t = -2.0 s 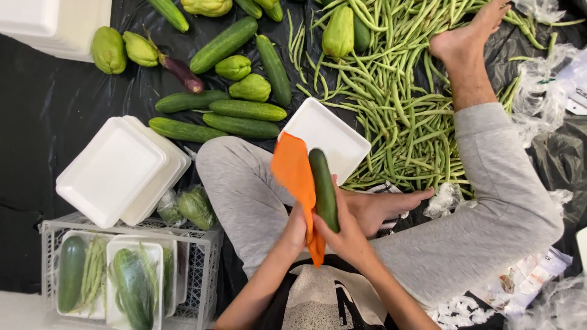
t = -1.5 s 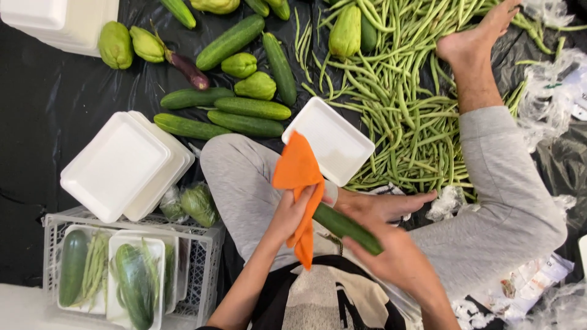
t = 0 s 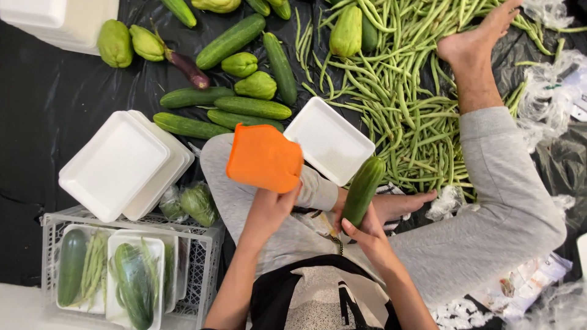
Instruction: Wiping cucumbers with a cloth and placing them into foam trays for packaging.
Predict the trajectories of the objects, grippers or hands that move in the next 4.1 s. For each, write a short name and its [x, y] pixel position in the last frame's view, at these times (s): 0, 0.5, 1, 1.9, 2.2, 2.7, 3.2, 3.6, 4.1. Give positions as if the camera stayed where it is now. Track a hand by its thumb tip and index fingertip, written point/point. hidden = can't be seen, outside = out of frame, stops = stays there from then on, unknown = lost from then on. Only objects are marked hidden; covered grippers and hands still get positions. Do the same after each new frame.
dark green cucumber: [362, 192] [341, 219] [319, 189] [314, 181] [315, 193] [323, 202] [311, 197] [312, 196] [325, 215]
orange cloth: [264, 159] [298, 170] [329, 216] [288, 154] [306, 164] [314, 169] [299, 167] [304, 164] [301, 190]
left hand: [298, 186]/[295, 187] [324, 210]/[321, 167] [331, 222]/[328, 183] [292, 153]/[300, 146] [292, 155]/[301, 147] [281, 168]/[288, 160] [282, 171]/[289, 163] [286, 175]/[292, 166] [287, 180]/[293, 170]
right hand: [342, 223]/[345, 191] [329, 229]/[334, 209] [328, 238]/[329, 209] [318, 202]/[326, 179] [315, 208]/[323, 185] [323, 217]/[329, 193] [310, 208]/[318, 187] [311, 210]/[318, 187] [309, 224]/[323, 203]

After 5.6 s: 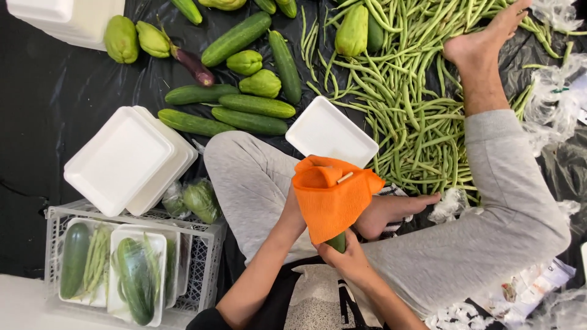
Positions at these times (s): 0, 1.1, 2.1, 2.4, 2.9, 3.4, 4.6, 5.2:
dark green cucumber: [337, 240] [336, 241] [321, 170] [298, 171] [308, 183] [324, 162] [352, 202] [406, 193]
orange cloth: [332, 196] [329, 190] [327, 193] [344, 198] [356, 208] [345, 211] [350, 209] [359, 218]
left hand: [339, 204]/[342, 184] [305, 164]/[317, 166] [299, 183]/[311, 177] [329, 187]/[322, 169] [330, 222]/[331, 193] [305, 184]/[337, 197] [335, 217]/[326, 186] [340, 225]/[337, 214]
right hand: [319, 245]/[323, 235] [320, 240]/[321, 223] [350, 223]/[344, 215] [345, 228]/[354, 204] [348, 226]/[357, 214] [354, 238]/[353, 224] [399, 211]/[394, 195] [401, 194]/[391, 186]

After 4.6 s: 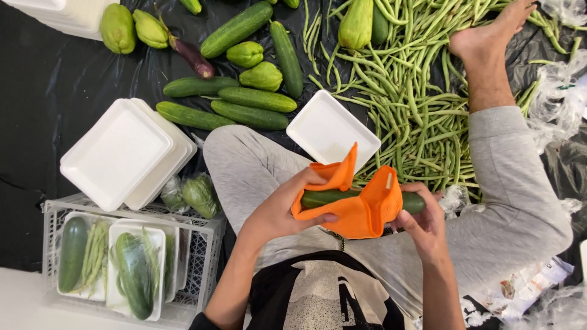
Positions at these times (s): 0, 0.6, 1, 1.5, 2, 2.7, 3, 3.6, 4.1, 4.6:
dark green cucumber: [353, 200] [409, 192] [399, 190] [359, 184] [374, 173] [297, 175] [320, 201] [323, 245] [324, 222] [326, 238]
orange cloth: [353, 209] [361, 216] [361, 226] [373, 234] [354, 218] [370, 244] [410, 186] [360, 210] [363, 206] [362, 256]
left hand: [338, 216]/[329, 185] [342, 224]/[339, 212] [342, 205]/[359, 212] [338, 201]/[355, 201] [341, 186]/[343, 189] [277, 147]/[303, 148] [329, 183]/[324, 170] [343, 221]/[352, 208] [338, 238]/[328, 213] [312, 242]/[325, 219]
right hand: [401, 210]/[396, 193] [404, 193]/[393, 184] [397, 201]/[383, 186] [353, 195]/[348, 186] [340, 206]/[342, 181] [332, 231]/[338, 175] [326, 217]/[333, 166] [334, 209]/[336, 174] [336, 208]/[332, 180] [343, 245]/[357, 242]

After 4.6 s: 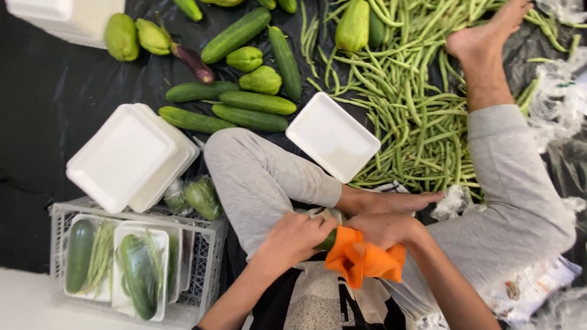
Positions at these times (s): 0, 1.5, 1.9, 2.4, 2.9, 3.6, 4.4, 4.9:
dark green cucumber: [327, 240] [353, 210] [360, 207] [338, 169] [329, 219] [350, 217] [347, 252] [385, 248]
orange cloth: [363, 258] [372, 207] [402, 190] [322, 212] [340, 180] [358, 187] [398, 206] [399, 192]
left hand: [314, 244]/[327, 221] [352, 235]/[343, 226] [357, 232]/[348, 225] [345, 227]/[336, 216] [345, 231]/[337, 222] [348, 248]/[349, 227] [344, 275]/[364, 253] [363, 267]/[371, 253]
right hand: [345, 247]/[358, 244] [367, 193]/[369, 190] [412, 181]/[393, 160] [312, 234]/[317, 191] [327, 198]/[338, 189] [384, 176]/[359, 171] [436, 200]/[388, 209] [434, 187]/[402, 189]

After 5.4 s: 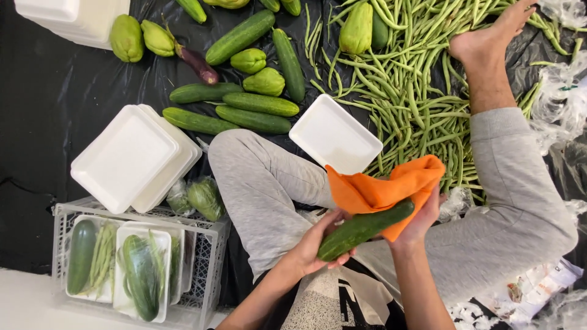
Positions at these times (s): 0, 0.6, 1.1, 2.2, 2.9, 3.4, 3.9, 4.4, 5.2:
dark green cucumber: [365, 227] [364, 235] [348, 200] [329, 241] [336, 238] [353, 239] [338, 224] [327, 172] [335, 171]
orange cloth: [390, 190] [416, 194] [365, 159] [356, 187] [351, 193] [360, 198] [338, 183] [307, 150] [318, 151]
left hand: [338, 210]/[356, 230] [353, 222]/[358, 235] [332, 203]/[338, 204] [322, 204]/[338, 204] [333, 204]/[339, 189] [351, 205]/[347, 205] [333, 166]/[334, 169] [299, 123]/[304, 128] [317, 130]/[328, 132]
right hand: [436, 182]/[418, 166] [461, 181]/[440, 181] [377, 192]/[372, 168] [322, 203]/[322, 175] [358, 199]/[364, 179] [375, 187]/[355, 186] [330, 197]/[350, 166] [310, 177]/[326, 140] [318, 177]/[334, 156]

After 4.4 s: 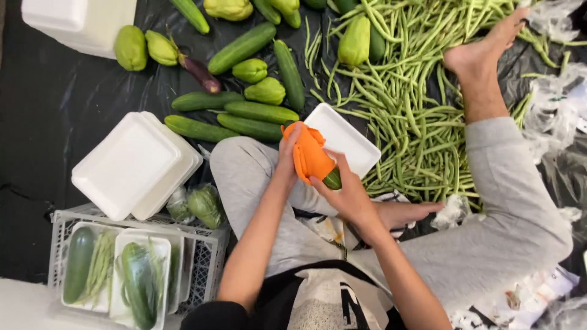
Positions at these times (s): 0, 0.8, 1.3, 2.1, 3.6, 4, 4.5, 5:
dark green cucumber: [328, 174] [336, 173] [348, 135] [374, 122] [329, 172] [323, 166] [318, 167] [322, 180]
orange cloth: [308, 153] [319, 154] [310, 151] [340, 155] [333, 145] [327, 147] [329, 151] [326, 144]
left hand: [301, 126]/[305, 131] [317, 133]/[328, 136] [317, 135]/[330, 140] [319, 136]/[338, 150] [322, 132]/[322, 134] [314, 130]/[327, 137] [311, 125]/[320, 130] [331, 143]/[321, 125]
right hand: [311, 179]/[327, 144] [319, 179]/[335, 159] [328, 145]/[338, 137] [372, 128]/[370, 121] [322, 180]/[327, 154] [319, 178]/[321, 147] [317, 187]/[316, 156] [317, 194]/[321, 162]

